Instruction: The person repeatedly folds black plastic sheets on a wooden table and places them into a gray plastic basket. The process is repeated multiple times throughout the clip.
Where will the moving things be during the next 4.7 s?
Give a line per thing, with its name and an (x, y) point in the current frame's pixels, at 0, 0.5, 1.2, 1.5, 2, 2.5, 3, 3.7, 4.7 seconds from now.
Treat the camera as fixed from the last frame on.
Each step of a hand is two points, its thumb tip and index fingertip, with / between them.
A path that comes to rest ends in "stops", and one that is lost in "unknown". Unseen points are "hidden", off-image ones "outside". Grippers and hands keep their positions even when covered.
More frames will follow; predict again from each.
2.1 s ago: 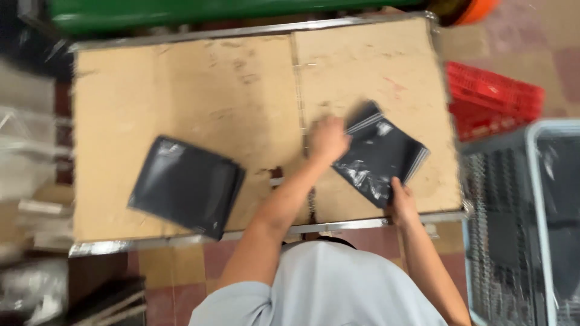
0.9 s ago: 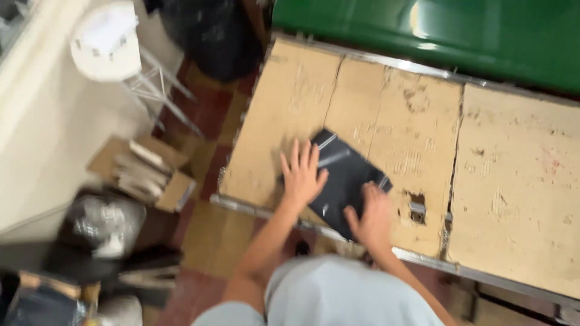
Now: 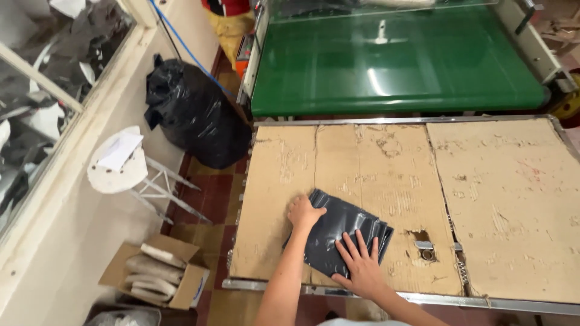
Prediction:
folded black plastic sheet: (343, 235) (409, 269) outside outside outside outside hidden hidden hidden
left hand: (325, 209)/(304, 198) (400, 253)/(401, 248) outside outside outside (532, 306)/(514, 284) (403, 300)/(394, 285) (345, 243)/(344, 236) (321, 198)/(318, 198)
right hand: (330, 274)/(336, 240) (415, 261)/(412, 232) outside outside outside outside (463, 250)/(477, 230) (465, 185)/(471, 167) (418, 199)/(433, 182)

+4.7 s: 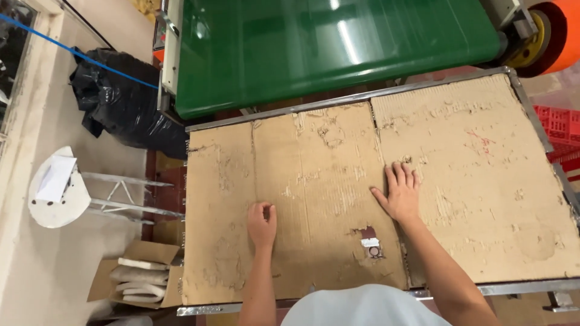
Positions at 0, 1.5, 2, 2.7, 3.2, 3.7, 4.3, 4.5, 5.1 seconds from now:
black plastic sheet: hidden (239, 59) (229, 139) (229, 229) (251, 201) (258, 213) (261, 205) (261, 209) (255, 252)
black plastic sheet: hidden (410, 38) (444, 119) (457, 179) stops
left hand: (270, 207)/(268, 207) (232, 118)/(247, 117) (231, 213)/(223, 206) (208, 234)/(186, 204) (216, 261)/(209, 261) (228, 263)/(214, 255) (274, 206)/(274, 197) (239, 188)/(263, 188) (181, 248)/(189, 239)
right hand: (371, 190)/(386, 168) (397, 76)/(390, 85) (438, 238)/(451, 259) (332, 224)/(333, 211) (324, 230)/(338, 216) (333, 230)/(349, 214) (292, 147)/(306, 140) (287, 155)/(289, 146) (331, 248)/(322, 231)

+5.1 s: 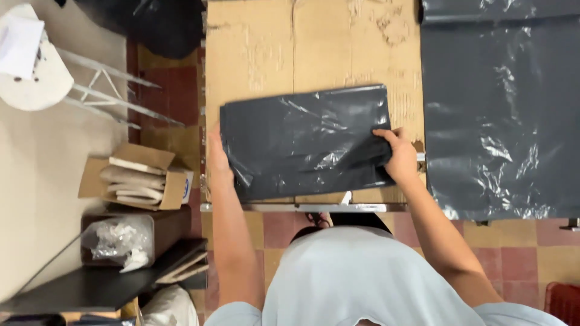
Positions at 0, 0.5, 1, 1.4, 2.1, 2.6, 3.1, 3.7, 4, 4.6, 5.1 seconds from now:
black plastic sheet: (306, 142) (306, 148) (309, 152) (307, 154) (351, 154) (333, 156) (338, 157) stops
black plastic sheet: (503, 109) (503, 109) (503, 109) (503, 109) (503, 109) (471, 108) (449, 91) (468, 46) (474, 80) (460, 119) (428, 110)
left hand: (218, 131)/(222, 124) (237, 173)/(239, 159) (255, 200)/(246, 189) (270, 194)/(268, 192) (299, 129)/(302, 142) (316, 149)/(306, 131) (440, 175)/(461, 158) (458, 165)/(459, 144) (470, 193)/(448, 172) (449, 109)/(457, 105) (420, 60)/(404, 66)
right hand: (381, 149)/(374, 131) (387, 148)/(381, 140) (387, 190)/(377, 182) (362, 194)/(356, 176) (370, 189)/(365, 187) (481, 182)/(486, 175) (575, 144)/outside outside outside outside (563, 49)/(568, 47)

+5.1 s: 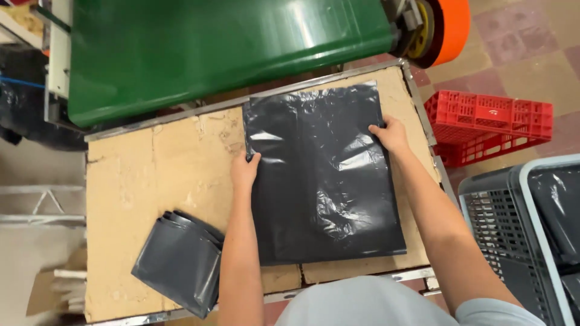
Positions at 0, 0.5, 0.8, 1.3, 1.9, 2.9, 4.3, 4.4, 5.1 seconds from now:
black plastic sheet: (324, 172) (325, 171) (325, 190) (318, 216) (327, 219) (373, 216) (148, 273) (149, 269) (179, 262)
left hand: (259, 152)/(251, 157) (322, 159)/(317, 152) (250, 146)/(284, 155) (259, 187)/(247, 180) (313, 274)/(304, 270) (341, 195)/(325, 185) (160, 248)/(136, 231) (166, 249)/(141, 232) (174, 221)/(161, 207)
right hand: (367, 125)/(375, 121) (355, 114)/(369, 104) (357, 159)/(362, 153) (386, 219)/(378, 221) (312, 273)/(310, 251) (392, 239)/(387, 244) (178, 311)/(174, 283) (172, 317)/(162, 285) (188, 299)/(190, 266)

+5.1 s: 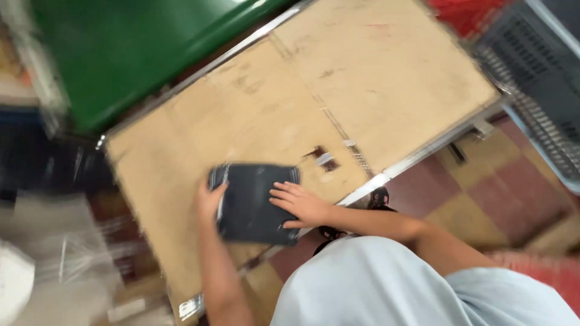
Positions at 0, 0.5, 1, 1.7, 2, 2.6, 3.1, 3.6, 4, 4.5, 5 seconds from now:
black plastic sheet: (256, 203) (426, 148) outside outside outside outside hidden hidden hidden hidden hidden
left hand: (228, 183)/(208, 179) (391, 144)/(384, 133) (492, 112)/(497, 102) outside (536, 110)/(533, 108) (450, 157)/(449, 154) (313, 235)/(311, 233) (228, 200)/(226, 197) (227, 201)/(229, 204) (226, 196)/(228, 200) (212, 124)/(210, 124)
right hand: (281, 228)/(269, 200) (406, 147)/(397, 131) outside outside outside (517, 78)/(520, 65) (353, 135)/(363, 112) (354, 133)/(362, 112) (354, 133)/(362, 112) (351, 129)/(361, 114) (317, 62)/(320, 57)

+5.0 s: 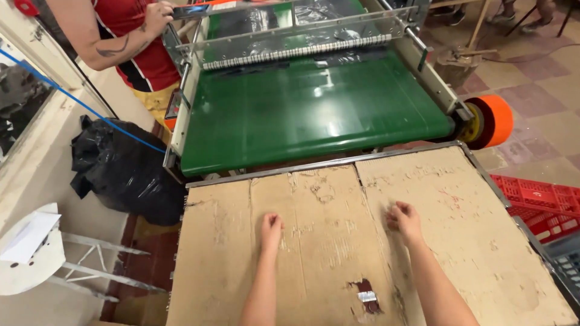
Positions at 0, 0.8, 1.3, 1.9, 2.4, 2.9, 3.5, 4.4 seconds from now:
black plastic sheet: (249, 36) (252, 126) (240, 196) (230, 301) (243, 240) (252, 267) (268, 262) (265, 307)
black plastic sheet: (333, 27) (375, 110) (417, 195) (433, 216) stops
left hand: (280, 217)/(278, 215) (241, 182)/(251, 183) (237, 290)/(229, 285) (228, 315)/(232, 322) (212, 301)/(195, 311) outside (292, 258)/(281, 246) (216, 283)/(205, 278)
right hand: (393, 208)/(397, 205) (393, 157)/(391, 169) (461, 314)/(475, 323) outside/(325, 311) (313, 258)/(321, 250) (351, 298)/(350, 291) (296, 200)/(293, 174) (337, 321)/(333, 311)

